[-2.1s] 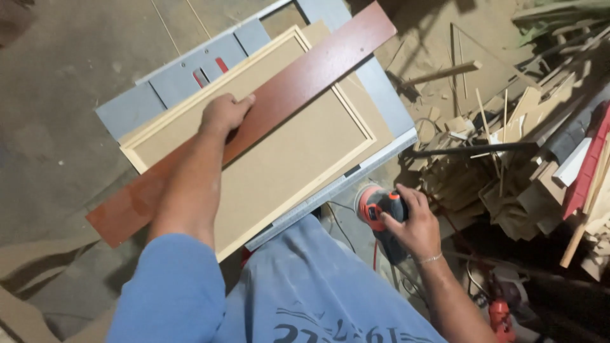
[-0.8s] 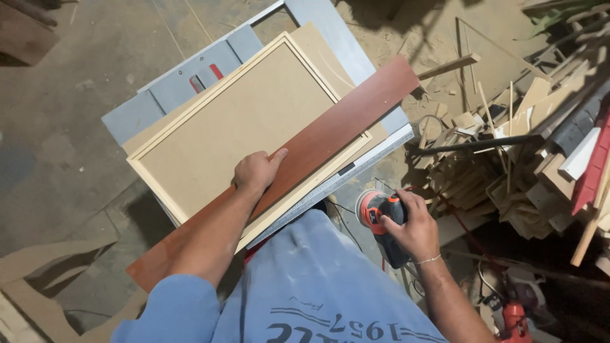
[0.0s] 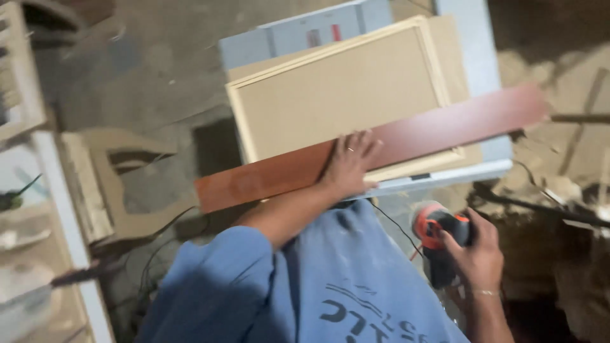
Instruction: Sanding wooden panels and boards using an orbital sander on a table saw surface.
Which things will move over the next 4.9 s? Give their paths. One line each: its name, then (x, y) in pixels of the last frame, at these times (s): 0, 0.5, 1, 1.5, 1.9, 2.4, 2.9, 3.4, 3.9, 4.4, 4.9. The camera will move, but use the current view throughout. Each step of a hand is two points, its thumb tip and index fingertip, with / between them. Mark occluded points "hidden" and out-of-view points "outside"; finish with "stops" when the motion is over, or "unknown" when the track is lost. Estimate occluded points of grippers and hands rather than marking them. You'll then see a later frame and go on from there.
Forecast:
orange and black orbital sander: (440, 238) (449, 238) (437, 232) (362, 250) (200, 229) (198, 153) (242, 252) (106, 139) (170, 30) outside outside
beige panel with light wood frame: (343, 105) (343, 105) (340, 117) (355, 102) stops
left hand: (377, 184)/(379, 141) (266, 161)/(249, 154) (248, 132)/(242, 128) (263, 140)/(257, 131) (194, 264)/(236, 240) (186, 223)/(203, 229) (135, 122)/(149, 141) (166, 47)/(182, 56) outside outside outside
right hand: (443, 236)/(467, 212) (454, 236)/(477, 209) (442, 230)/(462, 201) (368, 251)/(399, 227) (187, 267)/(234, 224) (190, 182)/(229, 155) (227, 276)/(215, 286) (104, 138)/(148, 158) (177, 24)/(212, 55) outside outside/(207, 18)

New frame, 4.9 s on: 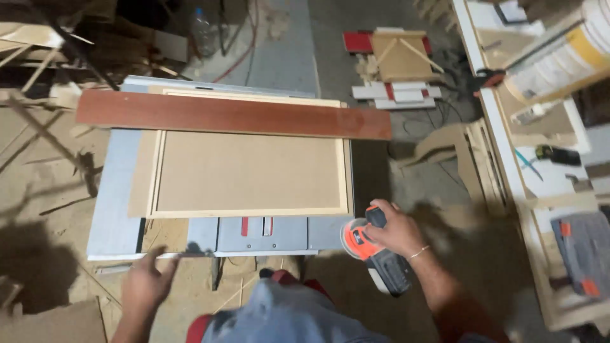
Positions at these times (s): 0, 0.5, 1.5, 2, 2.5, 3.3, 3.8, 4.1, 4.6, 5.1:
orange and black orbital sander: (371, 246) (336, 314) (336, 237) (347, 215) (345, 196) (341, 159) (344, 194) (344, 178) stops
left hand: (177, 258)/(163, 249) (155, 219)/(149, 189) (163, 216)/(155, 186) (268, 201)/(262, 171) (290, 210)/(284, 180) (291, 208)/(284, 178) (291, 210)/(285, 180) (291, 209)/(285, 181) (288, 208)/(284, 176) (288, 204)/(290, 169)
right hand: (369, 231)/(373, 206) (340, 292)/(361, 286) (344, 221)/(365, 209) (347, 210)/(363, 189) (345, 198)/(358, 170) (344, 167)/(345, 137) (347, 208)/(343, 179) (349, 188)/(347, 160) (349, 189)/(347, 161) (347, 185)/(347, 155)

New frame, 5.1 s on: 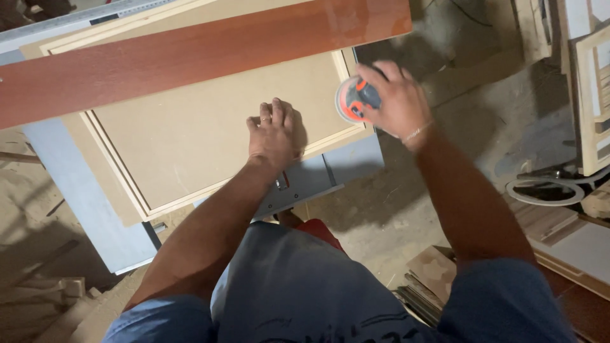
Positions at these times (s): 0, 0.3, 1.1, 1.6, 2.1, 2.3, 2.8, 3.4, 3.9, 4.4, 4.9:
orange and black orbital sander: (359, 99) (359, 91) (373, 119) (366, 100) (357, 129) (362, 130) (363, 133) (365, 124) (364, 135) (365, 139) (351, 144)
left hand: (300, 153)/(287, 108) (308, 120)/(291, 83) (322, 142)/(302, 96) (325, 142)/(304, 94) (324, 143)/(301, 94) (323, 144)/(303, 96) (314, 116)/(304, 75) (325, 143)/(315, 136) (313, 160)/(303, 158) (312, 152)/(304, 142) (284, 145)/(280, 132)
right hand: (368, 111)/(360, 70) (368, 103)/(359, 58) (378, 131)/(375, 91) (374, 111)/(367, 68) (364, 145)/(354, 108) (370, 146)/(363, 111) (369, 146)/(363, 109) (368, 140)/(365, 99) (370, 150)/(367, 110) (369, 156)/(366, 118) (359, 160)/(349, 125)

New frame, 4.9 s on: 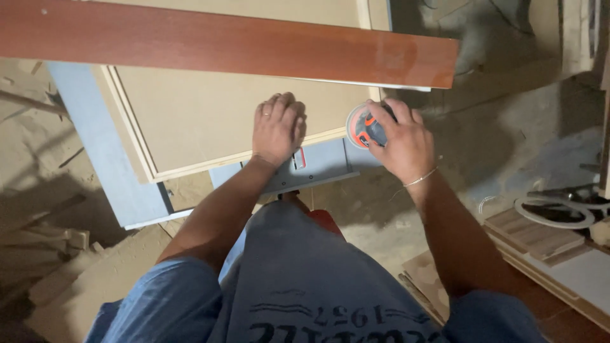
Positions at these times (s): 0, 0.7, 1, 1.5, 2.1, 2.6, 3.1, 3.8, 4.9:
orange and black orbital sander: (370, 126) (319, 141) (302, 146) (274, 157) (300, 147) (330, 137) (244, 165) (344, 133) (241, 161)
beige panel with light wood frame: (240, 67) (226, 81) stops
left hand: (301, 119)/(298, 105) (218, 142)/(182, 116) (219, 144)/(183, 117) (219, 144)/(185, 117) (219, 146)/(185, 118) (219, 144)/(185, 118) (213, 143)/(185, 118) (214, 143)/(185, 118) (207, 139)/(182, 117)
right hand: (375, 144)/(371, 105) (328, 154)/(319, 112) (310, 160)/(298, 121) (281, 172)/(262, 135) (307, 164)/(296, 125) (333, 147)/(333, 105) (243, 180)/(233, 147) (347, 143)/(350, 108) (249, 173)/(235, 134)

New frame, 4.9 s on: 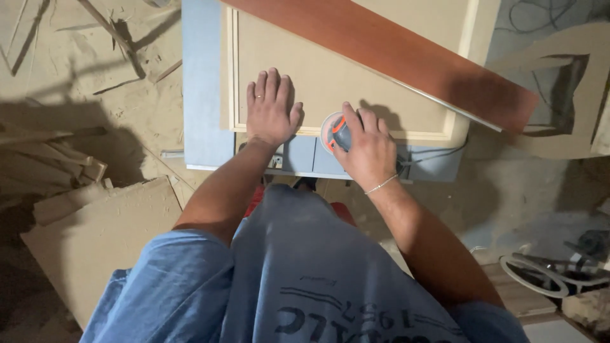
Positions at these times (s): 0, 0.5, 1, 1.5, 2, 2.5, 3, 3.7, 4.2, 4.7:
orange and black orbital sander: (339, 133) (314, 138) (322, 143) (273, 138) (240, 135) (239, 137) (240, 139) (253, 142) (259, 137) (338, 140)
left hand: (302, 106)/(286, 78) (272, 95)/(264, 66) (263, 91)/(266, 60) (267, 87)/(266, 52) stops
right hand: (339, 148)/(347, 106) (319, 153)/(316, 117) (323, 151)/(325, 118) (278, 155)/(271, 117) (250, 153)/(234, 117) (251, 152)/(231, 119) (252, 158)/(230, 124) (260, 159)/(250, 124) (265, 156)/(256, 120) (338, 151)/(355, 119)

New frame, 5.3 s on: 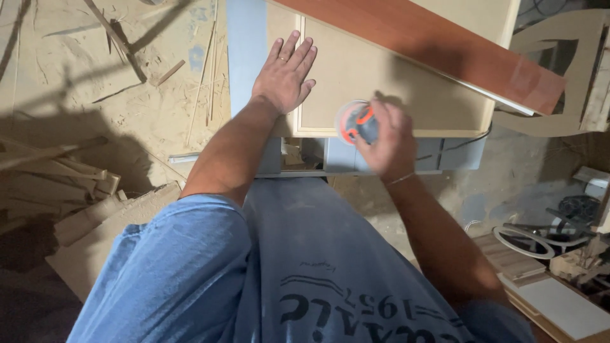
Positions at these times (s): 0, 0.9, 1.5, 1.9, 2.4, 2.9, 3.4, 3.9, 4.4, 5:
orange and black orbital sander: (360, 123) (391, 133) (377, 130) (353, 132) (418, 134) (416, 139) (384, 136) (381, 136) (415, 135) (409, 137)
left hand: (314, 82)/(315, 48) (313, 81)/(314, 47) (314, 81)/(314, 47) (313, 81)/(314, 46) (319, 76)/(316, 45) (358, 154)/(357, 100) (357, 153)/(358, 99) (357, 154)/(358, 98) (362, 141)/(358, 99) (365, 134)/(359, 100)
right hand: (357, 133)/(370, 102) (392, 145)/(410, 105) (377, 143)/(390, 109) (353, 145)/(360, 108) (420, 145)/(438, 110) (415, 153)/(427, 117) (385, 151)/(387, 117) (384, 152)/(385, 119) (416, 149)/(427, 115) (402, 150)/(419, 115)

